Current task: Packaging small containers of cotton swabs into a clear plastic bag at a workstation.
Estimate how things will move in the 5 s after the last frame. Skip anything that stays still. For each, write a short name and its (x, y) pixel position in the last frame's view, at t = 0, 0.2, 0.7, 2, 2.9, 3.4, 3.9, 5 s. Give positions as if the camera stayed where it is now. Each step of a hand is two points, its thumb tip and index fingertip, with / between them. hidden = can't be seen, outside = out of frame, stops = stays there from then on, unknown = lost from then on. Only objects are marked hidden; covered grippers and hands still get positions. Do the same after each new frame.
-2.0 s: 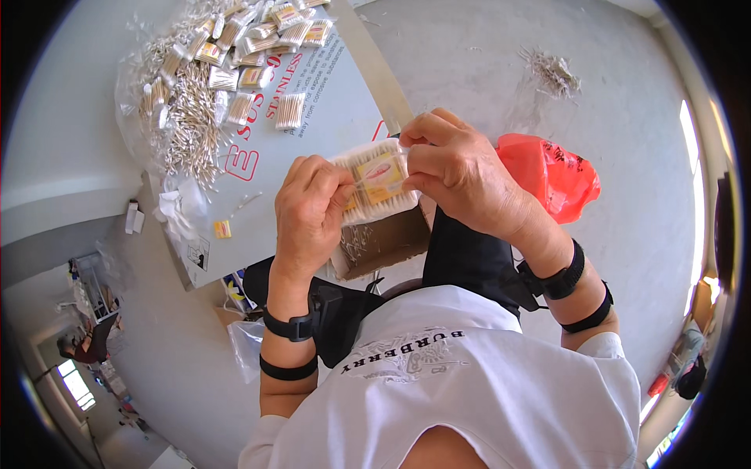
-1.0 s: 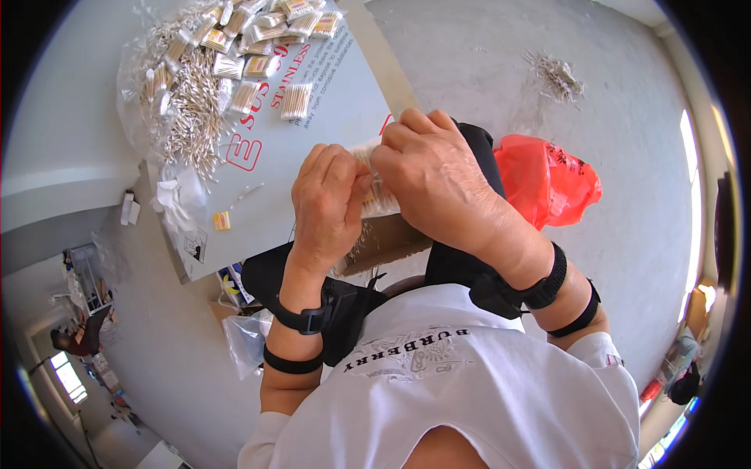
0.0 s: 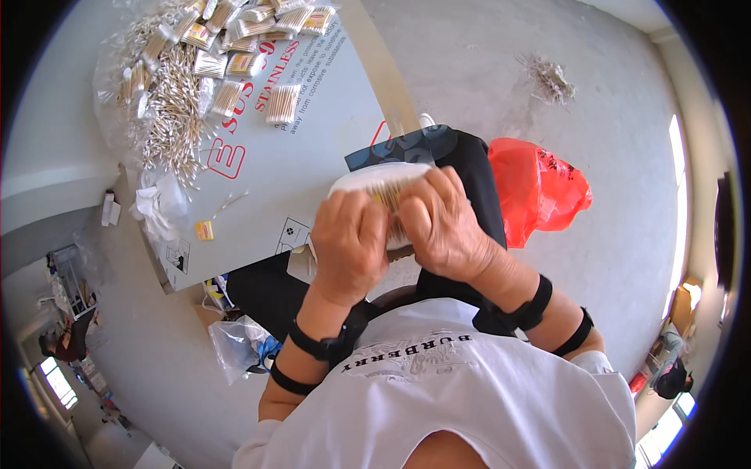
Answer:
clear plastic bag filled with cotton swab packs: (388, 199) (388, 197) (379, 197) (379, 199) (357, 199) stops
left hand: (384, 212)/(381, 211) (382, 202)/(371, 204) (369, 201)/(358, 199) (364, 197)/(364, 192) (337, 203)/(336, 198) (314, 217)/(302, 205) (308, 214)/(300, 210) (324, 207)/(319, 204)
right hand: (402, 226)/(412, 217) (400, 213)/(412, 200) (395, 203)/(388, 187) (401, 184)/(396, 178) (392, 192)/(385, 185) (393, 192)/(387, 182) (386, 183)/(388, 185) (386, 192)/(387, 182)

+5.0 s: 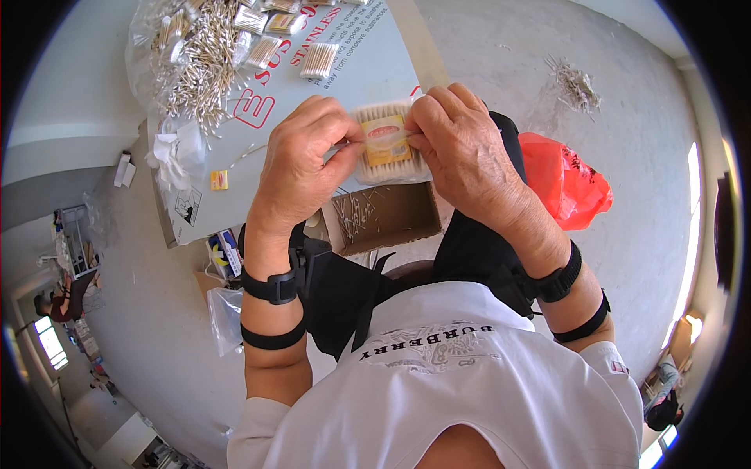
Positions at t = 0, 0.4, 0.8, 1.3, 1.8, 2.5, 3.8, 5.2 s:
clear plastic bag filled with cotton swab packs: (385, 142) (389, 142) (393, 142) (400, 143) (396, 141) (390, 149) (404, 142) (393, 143)
left hand: (355, 146)/(351, 139) (370, 144)/(363, 138) (377, 139)/(368, 139) (387, 135)/(379, 135) (375, 143)/(371, 140) (380, 143)/(373, 134) (383, 138)/(374, 139) (355, 137)/(356, 118)
right hand: (420, 139)/(423, 126) (416, 140)/(422, 129) (416, 137)/(419, 128) (421, 143)/(419, 131) (422, 132)/(422, 127) (399, 143)/(407, 134) (430, 143)/(438, 129) (422, 136)/(429, 129)

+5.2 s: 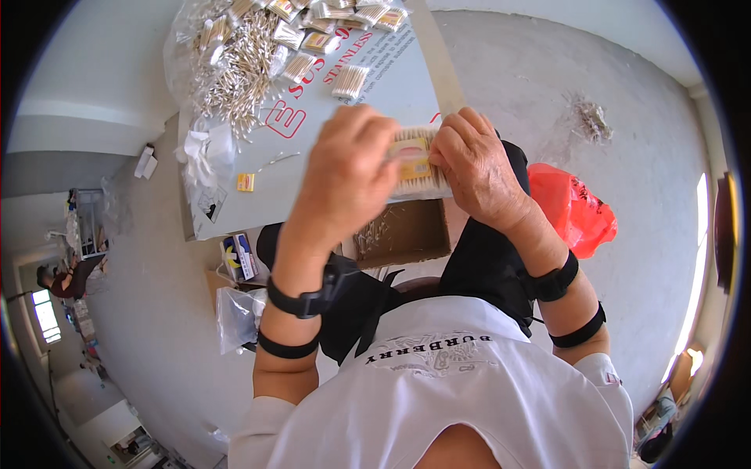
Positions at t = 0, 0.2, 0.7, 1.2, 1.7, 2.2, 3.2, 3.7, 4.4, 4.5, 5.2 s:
clear plastic bag filled with cotton swab packs: (412, 162) (427, 165) (431, 163) (438, 158) (431, 161) (419, 163) (387, 144) (393, 149) stops
left hand: (379, 154)/(381, 137) (408, 157)/(411, 152) (401, 165)/(406, 161) (397, 158)/(399, 153) (413, 161)/(413, 156) (357, 169)/(348, 132) (338, 161)/(339, 164) (407, 173)/(385, 120) (331, 153)/(308, 123) (317, 154)/(317, 132) (426, 194)/(409, 138)
right hand: (437, 158)/(444, 152) (439, 161)/(444, 152) (461, 162)/(467, 153) (550, 146)/(555, 139) (441, 166)/(448, 154) (445, 178)/(454, 141) (432, 143)/(455, 112) (399, 153)/(392, 117) (443, 129)/(457, 92) (442, 132)/(455, 100) (418, 173)/(418, 128)

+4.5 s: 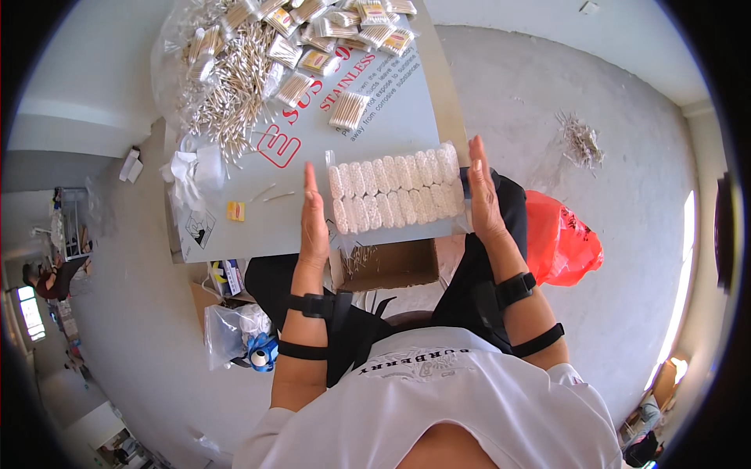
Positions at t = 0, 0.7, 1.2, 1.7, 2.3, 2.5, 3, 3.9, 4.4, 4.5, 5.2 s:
left hand: (316, 192)/(314, 163) (423, 235)/(411, 178) (423, 242)/(410, 180) (358, 239)/(353, 160) (365, 212)/(338, 162) (381, 228)/(362, 173) (382, 236)/(361, 178) (408, 189)/(387, 137) (420, 201)/(410, 151) (417, 191)/(407, 142) (391, 180)/(370, 136)
right hand: (444, 175)/(459, 139) (417, 213)/(420, 168) (403, 222)/(423, 164) (438, 224)/(428, 148) (411, 240)/(420, 165) (414, 245)/(418, 172) (412, 251)/(418, 177) (415, 172)/(423, 135) (415, 181)/(417, 144) (412, 174)/(415, 136) (419, 177)/(426, 136)

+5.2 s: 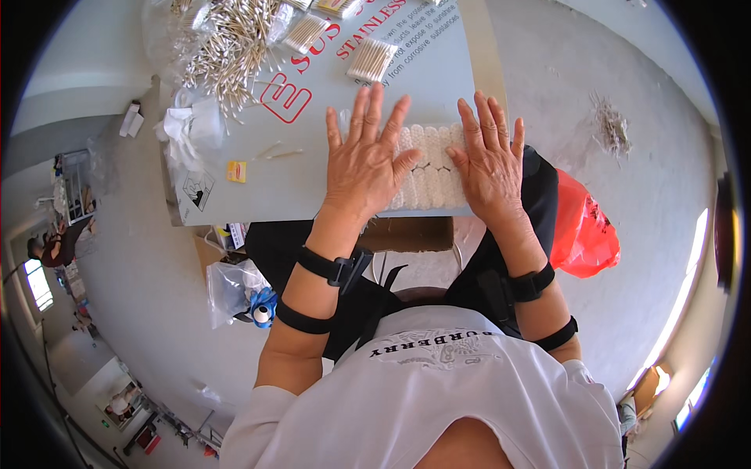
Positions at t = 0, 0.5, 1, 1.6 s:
left hand: (417, 146)/(396, 92) (374, 215)/(373, 127) (369, 197)/(376, 119) (412, 209)/(402, 142)
right hand: (449, 144)/(462, 100) (461, 197)/(492, 116) (467, 199)/(490, 117) (490, 174)/(494, 134)

